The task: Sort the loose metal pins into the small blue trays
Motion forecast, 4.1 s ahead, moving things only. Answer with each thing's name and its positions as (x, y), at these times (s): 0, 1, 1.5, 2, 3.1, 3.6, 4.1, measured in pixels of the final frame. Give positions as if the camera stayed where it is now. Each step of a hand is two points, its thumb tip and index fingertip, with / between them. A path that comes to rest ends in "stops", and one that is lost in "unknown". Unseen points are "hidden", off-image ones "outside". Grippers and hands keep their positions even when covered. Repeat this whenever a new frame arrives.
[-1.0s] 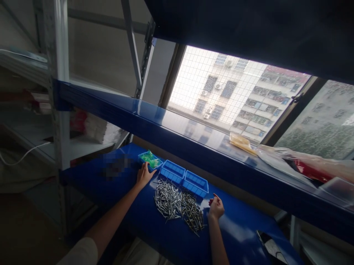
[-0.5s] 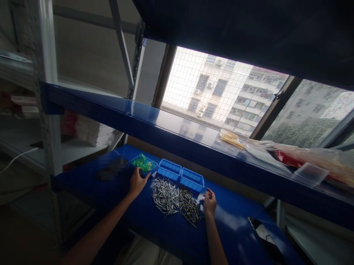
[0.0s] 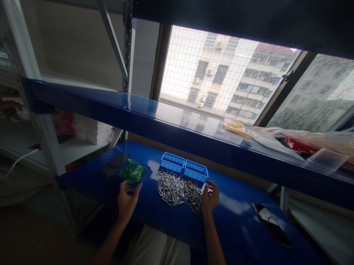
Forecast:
small blue plastic tray: (133, 174) (150, 171) (144, 170) (150, 166) (168, 170) (181, 187) (157, 154)
bunch of green plastic packets: (132, 172) (143, 171) hidden hidden (141, 176) (148, 177) (148, 177)
left hand: (141, 184)/(133, 182) (139, 171)/(139, 164) (133, 168)/(135, 163) unknown
right hand: (209, 184)/(208, 181) (147, 185)/(161, 172) (143, 186)/(139, 173) (146, 183)/(150, 173) (168, 181)/(178, 179) (199, 190)/(200, 184) (227, 205)/(226, 203)

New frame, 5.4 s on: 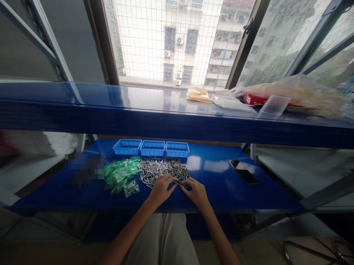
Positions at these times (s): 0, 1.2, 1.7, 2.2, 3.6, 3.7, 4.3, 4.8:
left hand: (175, 184)/(177, 181) (175, 181)/(176, 180) (171, 178)/(173, 176) (174, 180)/(175, 179) (172, 171)/(174, 168) (171, 171)/(174, 168) (168, 168)/(169, 165) (171, 169)/(172, 166)
right hand: (182, 186)/(181, 185) (179, 176)/(178, 175) (177, 178)/(177, 178) (179, 175)/(177, 174) (175, 164)/(176, 165) (176, 162)/(176, 163) (174, 164)/(173, 165) (175, 163)/(173, 164)

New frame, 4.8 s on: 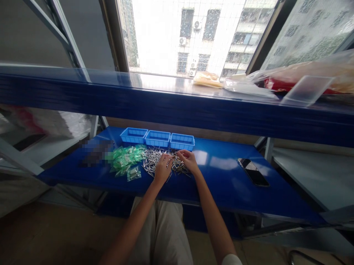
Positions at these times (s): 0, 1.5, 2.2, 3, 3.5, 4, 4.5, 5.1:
right hand: (177, 154)/(176, 155) (177, 158)/(180, 151) (180, 152)/(178, 152) (180, 152)/(180, 151) (183, 149)/(182, 149) (180, 152)/(179, 152) (178, 154)/(177, 154) (176, 155)/(175, 156)

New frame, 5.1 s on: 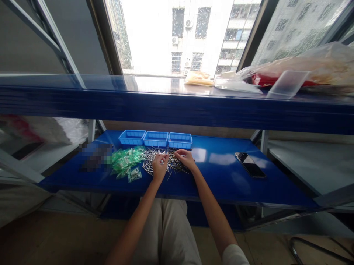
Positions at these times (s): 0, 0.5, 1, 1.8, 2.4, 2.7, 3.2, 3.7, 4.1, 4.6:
right hand: (175, 154)/(174, 154) (175, 154)/(174, 154) (177, 152)/(176, 152) (195, 143)/(196, 141) (189, 152)/(190, 152) (184, 148)/(183, 148) (174, 155)/(173, 153) (175, 153)/(174, 153) (181, 147)/(180, 147) (181, 145)/(181, 141)

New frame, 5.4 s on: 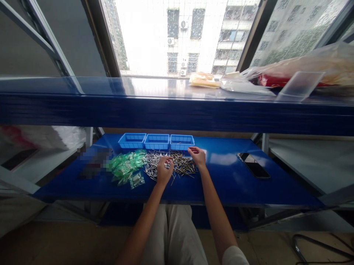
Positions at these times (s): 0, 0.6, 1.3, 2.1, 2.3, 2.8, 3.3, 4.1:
right hand: (189, 150)/(189, 148) (178, 158)/(180, 156) (182, 151)/(181, 155) (180, 154)/(178, 154) (176, 159)/(176, 157) (174, 163)/(172, 160) (175, 159)/(172, 158) (177, 155)/(175, 154)

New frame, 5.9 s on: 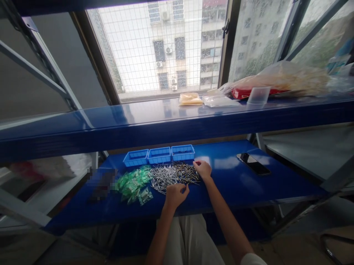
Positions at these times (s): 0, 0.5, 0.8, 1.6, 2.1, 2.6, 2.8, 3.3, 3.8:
left hand: (187, 185)/(185, 194) (185, 184)/(184, 191) (186, 184)/(185, 191) (185, 184)/(187, 185) (183, 183)/(186, 183) (189, 187)/(190, 190) (188, 186)/(190, 190) (188, 187)/(189, 190) (188, 187)/(191, 184)
right hand: (194, 162)/(194, 164) (195, 167)/(194, 165) (196, 167)/(195, 166) (198, 172)/(198, 172) (191, 178)/(197, 171) (196, 178)/(196, 176) (197, 178)/(196, 178) (197, 179)/(197, 179) (192, 175)/(192, 176)

